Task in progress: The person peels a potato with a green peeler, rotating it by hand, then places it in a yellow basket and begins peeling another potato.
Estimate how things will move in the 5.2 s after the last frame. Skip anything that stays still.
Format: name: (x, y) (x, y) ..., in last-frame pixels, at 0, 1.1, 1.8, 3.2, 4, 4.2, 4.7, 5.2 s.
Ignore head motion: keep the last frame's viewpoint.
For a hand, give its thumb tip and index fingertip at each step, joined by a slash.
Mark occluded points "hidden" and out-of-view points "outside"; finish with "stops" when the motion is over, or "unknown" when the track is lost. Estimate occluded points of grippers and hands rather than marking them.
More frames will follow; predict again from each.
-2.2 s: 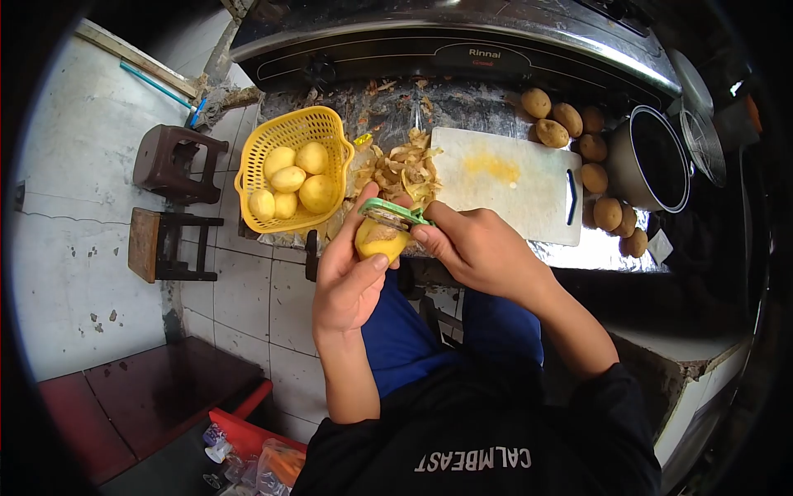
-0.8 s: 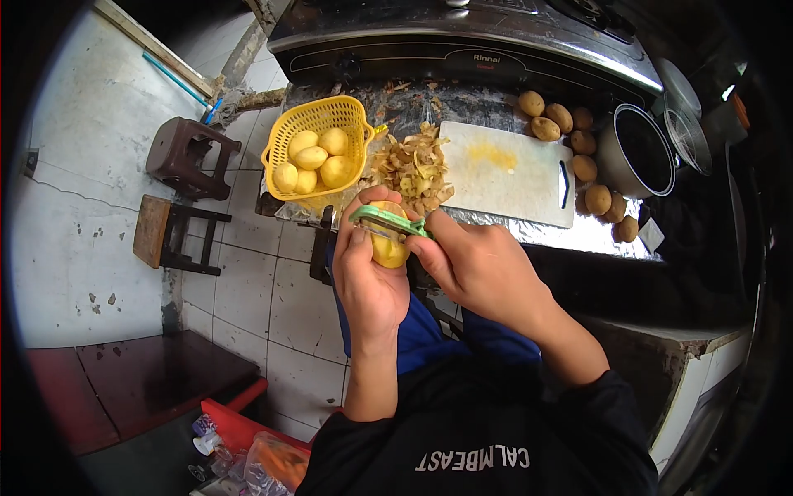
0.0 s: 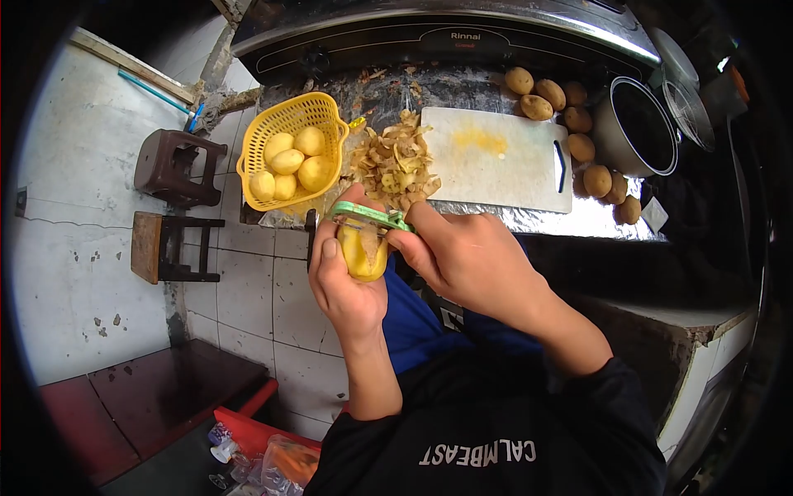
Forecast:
partly peeled potato: (363, 249) (377, 202) (358, 207) (346, 201) (344, 202) (352, 201) (393, 196) (399, 202)
green peeler: (374, 217) (392, 161) (371, 212) (399, 156) (418, 151) (423, 146) (424, 133) (431, 131)
left hand: (322, 242)/(348, 189) (346, 194)/(360, 161) (329, 201)/(353, 176) (315, 191)/(343, 164) (315, 194)/(341, 169) (322, 191)/(347, 167) (389, 169)/(396, 168) (392, 170)/(399, 176)
right hand: (396, 242)/(426, 238) (390, 200)/(405, 178) (387, 229)/(413, 224) (407, 179)/(431, 175) (435, 171)/(440, 146) (436, 168)/(444, 151) (436, 160)/(453, 159) (441, 157)/(459, 157)

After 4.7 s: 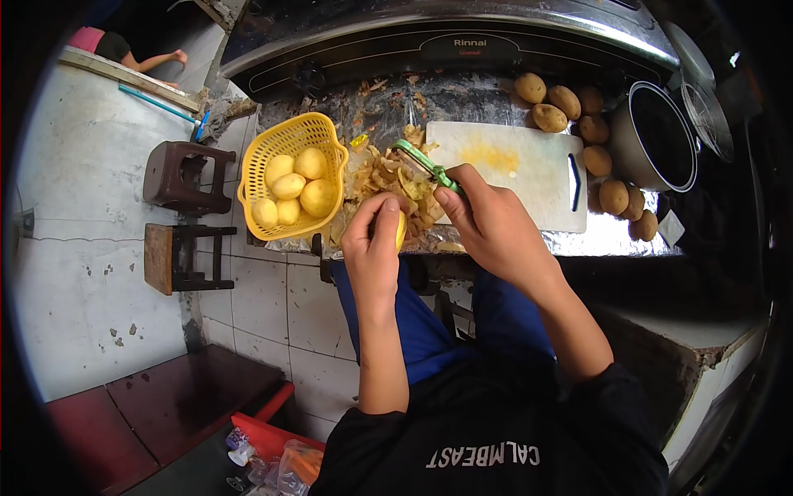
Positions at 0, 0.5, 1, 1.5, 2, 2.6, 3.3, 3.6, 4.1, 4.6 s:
partly peeled potato: (396, 231) (403, 234) (394, 235) (364, 246) (362, 258) (343, 240) (371, 270) (398, 271) (416, 335) (377, 304)
green peeler: (426, 165) (433, 162) (429, 171) (404, 218) (374, 256) (395, 178) (382, 233) (444, 228) (468, 267) (407, 329)
left hand: (391, 202)/(399, 199) (394, 202)/(403, 204) (374, 208)/(375, 197) (325, 228)/(366, 208) (321, 247)/(357, 223) (310, 228)/(341, 202) (315, 264)/(349, 208) (424, 292)/(378, 231) (315, 313)/(382, 251) (337, 287)/(373, 258)
right hand: (439, 196)/(458, 192) (445, 192)/(465, 188) (439, 202)/(460, 198) (422, 247)/(446, 242) (396, 287)/(419, 276) (414, 200)/(437, 193) (389, 309)/(385, 228) (410, 306)/(401, 231) (441, 353)/(407, 291) (432, 359)/(442, 319)

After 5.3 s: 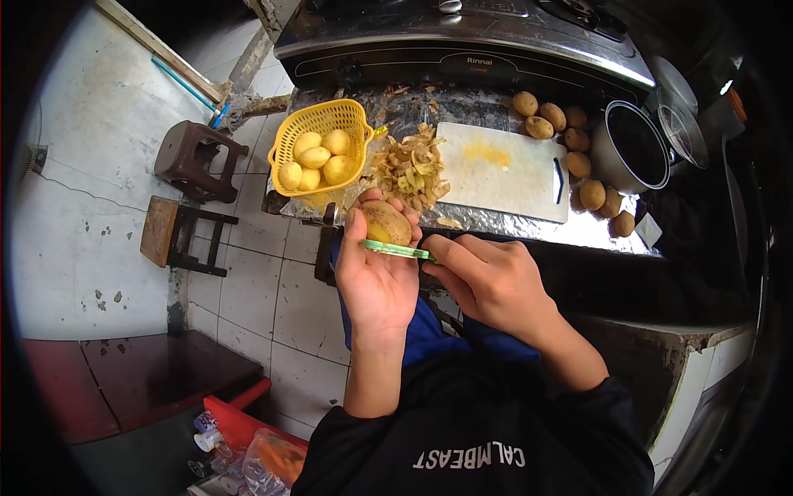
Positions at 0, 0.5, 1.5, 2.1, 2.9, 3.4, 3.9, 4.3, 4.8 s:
partly peeled potato: (384, 226) (388, 232) (367, 242) (386, 201) (392, 230) (386, 244) (381, 208) (393, 188) (391, 170)
green peeler: (401, 250) (395, 230) (387, 236) (390, 214) (398, 212) (392, 209) (402, 175) (403, 148) (416, 128)
left hand: (350, 215)/(377, 191) (352, 220)/(375, 194) (329, 222)/(369, 197) (352, 183)/(391, 156) (356, 213)/(392, 167) (352, 219)/(380, 171) (354, 184)/(380, 149) (365, 161)/(384, 143) (370, 149)/(395, 133)
right hand: (434, 275)/(430, 243) (430, 265)/(428, 235) (417, 265)/(417, 238) (415, 234)/(423, 217) (423, 239)/(434, 224) (419, 234)/(432, 224) (424, 200)/(439, 198) (422, 163)/(434, 164) (423, 146)/(435, 143)

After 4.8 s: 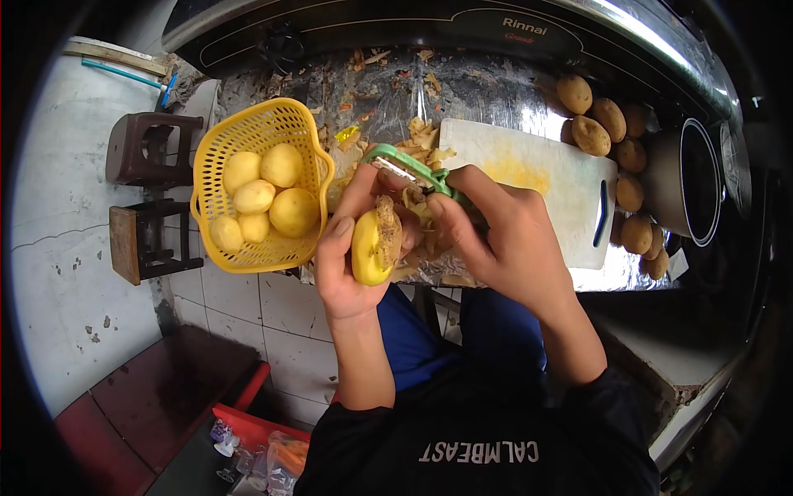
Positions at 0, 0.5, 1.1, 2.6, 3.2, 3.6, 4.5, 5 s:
partly peeled potato: (374, 247) (366, 268) (361, 328) (331, 315) (349, 443) (342, 485) (355, 471) (382, 461)
green peeler: (415, 172) (424, 182) (372, 321) (428, 324) (387, 455) outside (384, 492) (402, 479)
left hand: (333, 225)/(372, 159) (330, 252)/(372, 202) (308, 309)/(364, 268) (265, 298)/(332, 288) (283, 439)/(360, 430) (280, 479)/(347, 485) (282, 469)/(355, 457) (294, 463)/(373, 436)
right hand: (430, 216)/(450, 202) (417, 245)/(444, 218) (400, 348)/(437, 327) (433, 381)/(432, 329) (425, 466)/(450, 452) outside/(429, 491) outside/(453, 481) (435, 486)/(473, 469)

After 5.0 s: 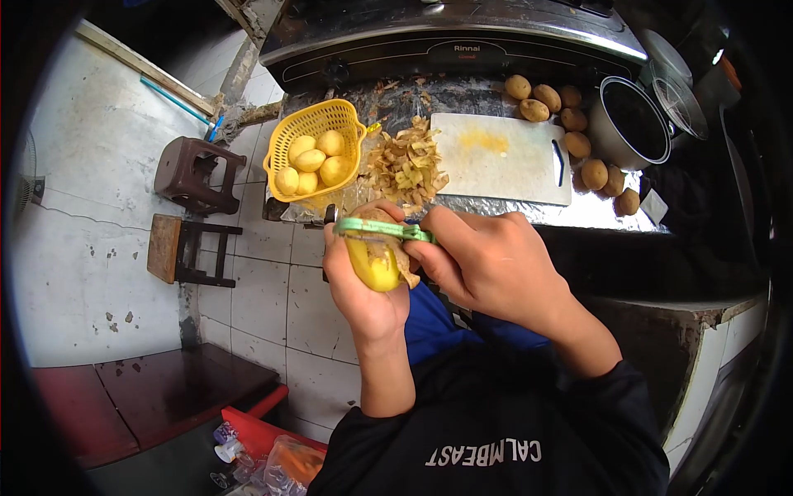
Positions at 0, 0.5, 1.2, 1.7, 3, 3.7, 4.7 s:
partly peeled potato: (375, 252) (376, 167) (368, 145) (368, 155) (378, 173) (386, 185) (387, 191)
green peeler: (387, 231) (396, 124) (393, 160) (385, 157) (392, 166) (394, 163) (393, 150)
left hand: (308, 237)/(371, 207) (342, 152)/(377, 141) (338, 136)/(379, 118) (336, 147)/(375, 127) (340, 160)/(373, 139) (350, 168)/(381, 152) (347, 171)/(380, 160)
right hand: (414, 248)/(446, 243) (407, 145)/(428, 155) (411, 175)/(434, 173) (402, 176)/(425, 167) (416, 179)/(431, 169) (414, 177)/(442, 176) (414, 164)/(440, 168)

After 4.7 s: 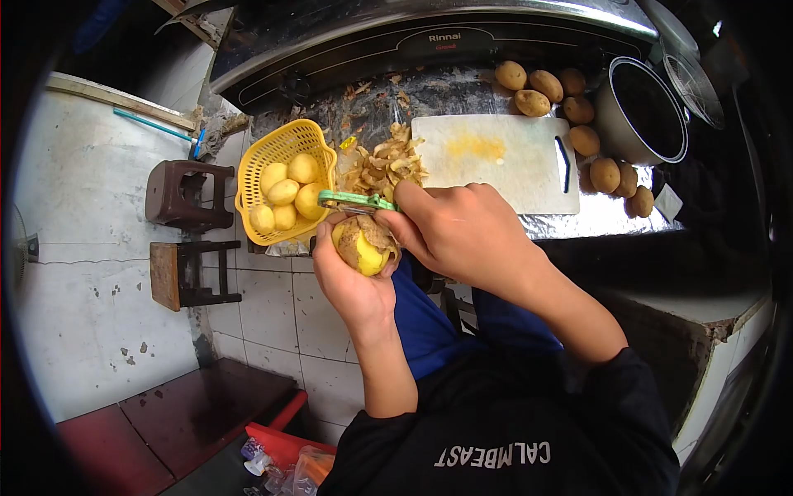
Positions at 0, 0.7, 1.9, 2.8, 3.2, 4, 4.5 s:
partly peeled potato: (363, 244) (333, 213) (365, 245) (339, 239) (358, 230) (342, 239) (343, 261)
green peeler: (361, 201) (364, 229) (360, 190) (379, 163) (386, 178) (359, 243) (334, 219)
left hand: (313, 228)/(350, 207) (293, 207)/(327, 176) (309, 229)/(340, 204) (297, 225)/(335, 206) (366, 204)/(369, 184) (299, 216)/(331, 198) (297, 236)/(325, 205)
right hand: (387, 218)/(422, 213) (384, 248)/(417, 235) (380, 220)/(414, 216) (381, 205)/(408, 188) (386, 235)/(392, 235) (382, 266)/(416, 247) (363, 243)/(386, 219)

